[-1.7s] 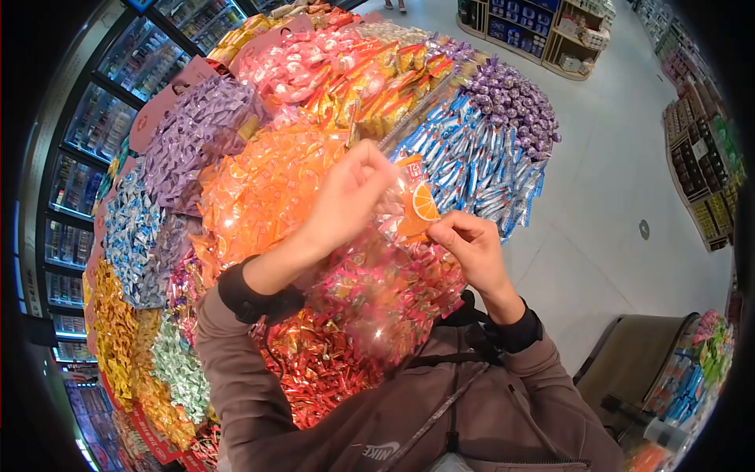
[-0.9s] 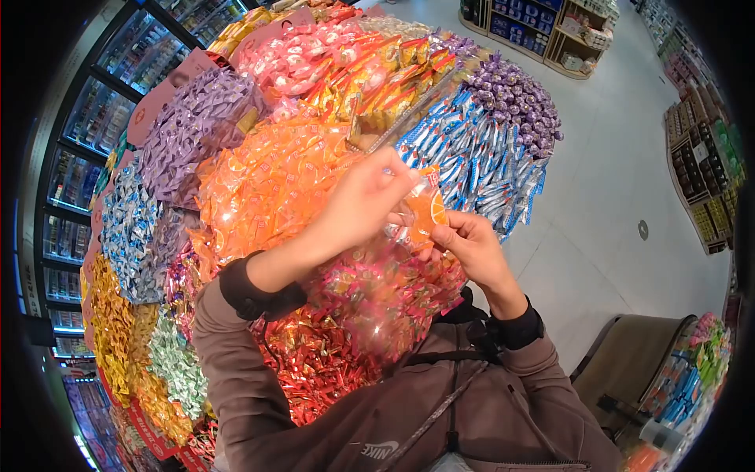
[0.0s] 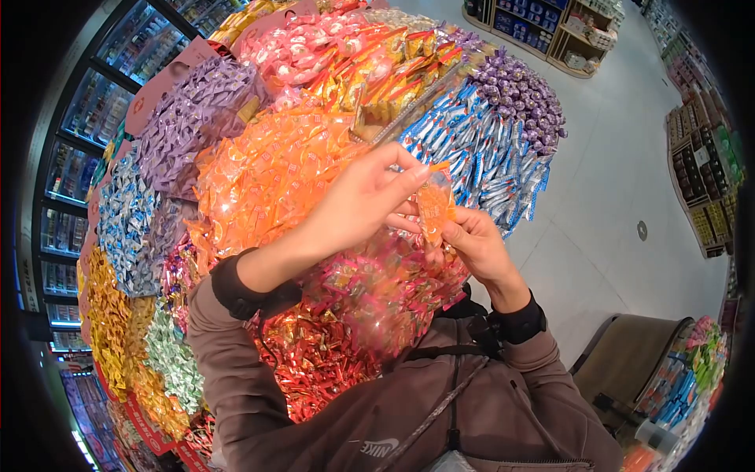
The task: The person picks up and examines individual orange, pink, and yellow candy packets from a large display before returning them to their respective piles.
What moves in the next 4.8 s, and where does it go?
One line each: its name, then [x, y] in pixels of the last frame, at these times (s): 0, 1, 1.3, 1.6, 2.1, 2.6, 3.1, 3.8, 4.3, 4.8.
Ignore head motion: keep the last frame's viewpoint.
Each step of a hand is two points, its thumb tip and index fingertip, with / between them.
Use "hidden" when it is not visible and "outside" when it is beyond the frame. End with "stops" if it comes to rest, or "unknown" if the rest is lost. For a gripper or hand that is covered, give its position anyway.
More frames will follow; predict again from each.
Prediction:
left hand: [421, 169]/[420, 179] [412, 164]/[413, 181] [412, 166]/[412, 181] [410, 168]/[413, 180] [422, 184]/[417, 187] [416, 198]/[415, 199] [428, 215]/[443, 186] [398, 176]/[420, 194] [399, 175]/[420, 199] [405, 177]/[424, 191]
right hand: [445, 222]/[422, 230] [444, 223]/[422, 237] [444, 225]/[423, 239] [442, 222]/[425, 241] [443, 220]/[423, 226] [449, 216]/[421, 217] [469, 220]/[448, 209] [423, 239]/[433, 215] [425, 236]/[436, 212] [438, 226]/[425, 202]

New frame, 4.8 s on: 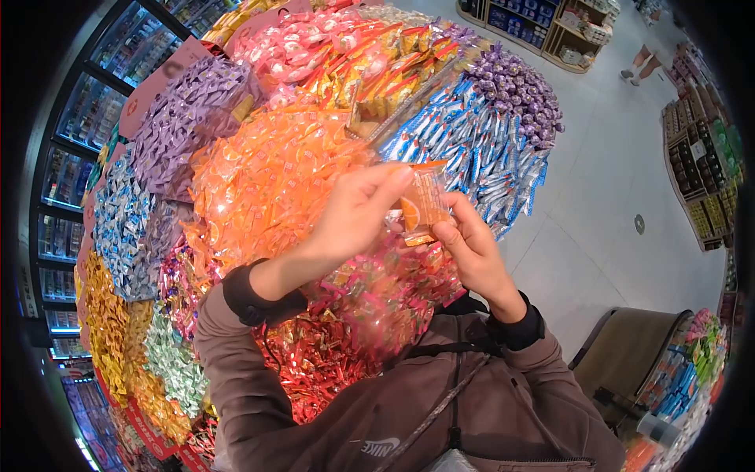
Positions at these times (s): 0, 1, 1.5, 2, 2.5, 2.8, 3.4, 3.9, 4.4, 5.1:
orange candy packet with orange-slice print: [422, 203] [422, 270] [373, 189] [308, 140] hidden hidden hidden hidden hidden hidden
left hand: [404, 173]/[423, 187] [397, 282]/[397, 253] [344, 212]/[322, 193] [327, 183]/[309, 179] [333, 196]/[320, 187] [324, 196]/[312, 184] [299, 199]/[298, 192] [303, 205]/[296, 196] [326, 27]/[326, 15] [343, 46]/[339, 41]
right hand: [438, 223]/[424, 198] [415, 243]/[397, 227] [389, 193]/[386, 170] [319, 146]/[314, 127] [319, 164]/[311, 163] [326, 168]/[318, 170] [322, 189]/[322, 184] [313, 167]/[304, 160] [448, 184]/[439, 178] [463, 172]/[453, 167]

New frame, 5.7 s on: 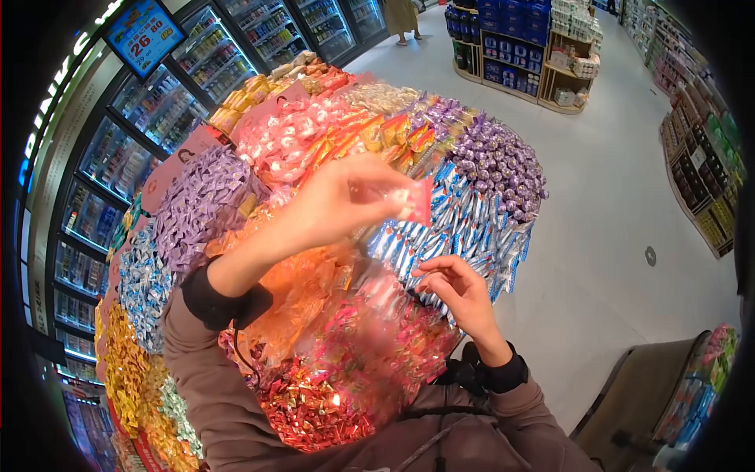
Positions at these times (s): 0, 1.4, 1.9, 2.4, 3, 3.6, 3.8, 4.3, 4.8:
pink packet with round white candy: [408, 201] [401, 293] [398, 297] [395, 306] [393, 310] stops
left hand: [397, 206]/[406, 187] [387, 274]/[396, 281] [387, 273]/[398, 287] [385, 283]/[394, 294] [383, 281]/[391, 299] stops
right hand: [432, 279]/[425, 266] [396, 325]/[385, 324] [405, 322]/[392, 330] [393, 332]/[384, 330] [386, 336]/[378, 335] stops

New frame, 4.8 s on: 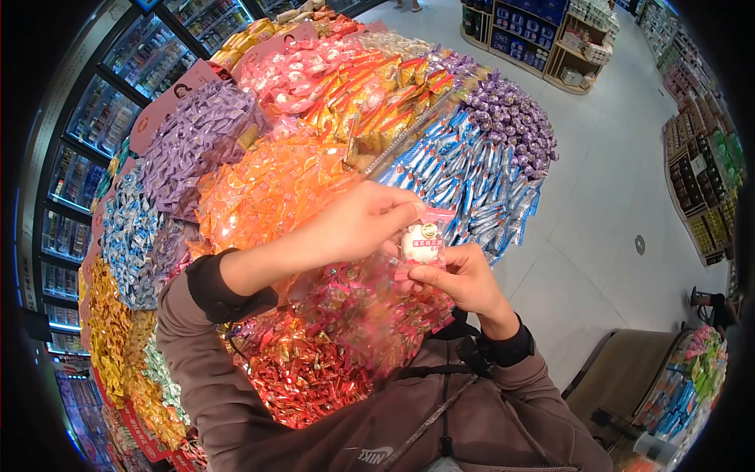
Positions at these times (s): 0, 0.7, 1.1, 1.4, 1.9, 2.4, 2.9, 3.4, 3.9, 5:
pink packet with round white candy: [423, 242] [420, 242] [418, 244] [411, 245] [380, 251] [257, 59] hidden hidden hidden hidden
left hand: [420, 207]/[421, 229] [415, 209]/[421, 227] [411, 211]/[418, 227] [407, 212]/[413, 231] [379, 252]/[381, 230] [266, 67]/[261, 56] [275, 73]/[276, 71] [356, 72]/[354, 69] [358, 68]/[354, 66] [429, 228]/[415, 234]
right hand: [413, 272]/[404, 272] [410, 271]/[399, 270] [407, 273]/[398, 273] [402, 275]/[391, 273] [385, 273]/[380, 268] [387, 235]/[381, 243] [398, 216]/[393, 224] [404, 227]/[399, 235] [438, 229]/[429, 239] [414, 286]/[405, 274]

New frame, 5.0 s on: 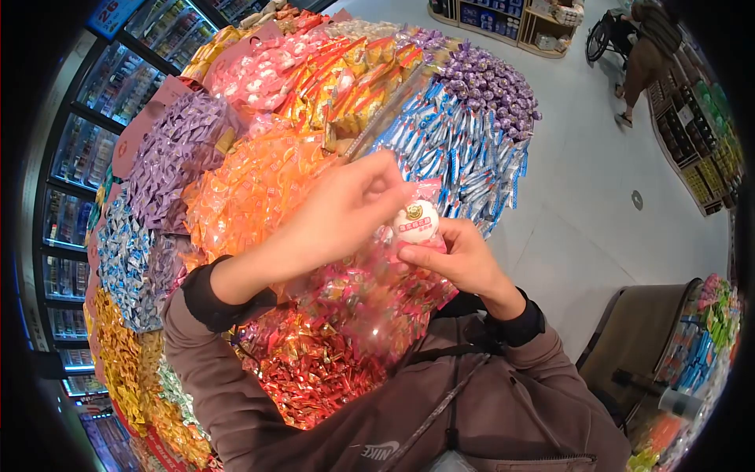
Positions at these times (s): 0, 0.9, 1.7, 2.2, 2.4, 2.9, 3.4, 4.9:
pink packet with round white candy: [416, 218] [385, 232] [341, 251] [335, 248] [336, 250] [338, 257] [339, 295] [316, 325]
left hand: [409, 191]/[397, 200] [372, 209]/[365, 216] [334, 248]/[340, 236] [321, 244]/[330, 237] [321, 248]/[328, 242] [322, 271]/[324, 265] [328, 306]/[331, 303] [296, 339]/[304, 321]
right hand: [405, 256]/[394, 245] [380, 263]/[376, 263] [347, 276]/[343, 270] [344, 271]/[341, 267] [347, 271]/[345, 269] [359, 277]/[355, 273] [363, 289]/[366, 288] [335, 319]/[348, 322]

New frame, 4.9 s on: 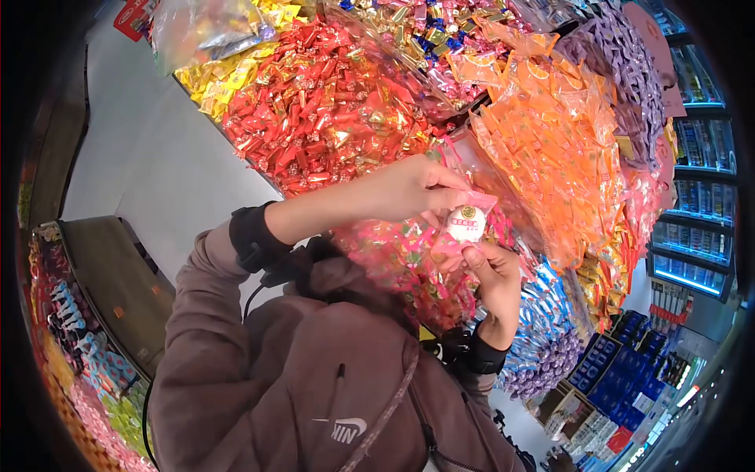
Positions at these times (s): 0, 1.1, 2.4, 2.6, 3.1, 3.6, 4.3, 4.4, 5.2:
pink packet with round white candy: [467, 222] [515, 219] [542, 274] [533, 308] [517, 341] [602, 353] [678, 246] [674, 238] hidden
left hand: [467, 198]/[476, 206] [584, 360]/[602, 373] [564, 378]/[593, 383] [545, 319]/[578, 305] [520, 351]/[528, 339] [602, 358]/[610, 347] [677, 249]/[684, 242] [673, 240]/[679, 234] [651, 227]/[650, 229]
right hand: [467, 249]/[451, 255] [509, 237]/[499, 229] [528, 303]/[519, 292] [526, 323]/[519, 312] [508, 355]/[501, 347] [526, 391]/[524, 382] [537, 383]/[536, 375] [541, 380]/[539, 372] [550, 361]/[547, 353]

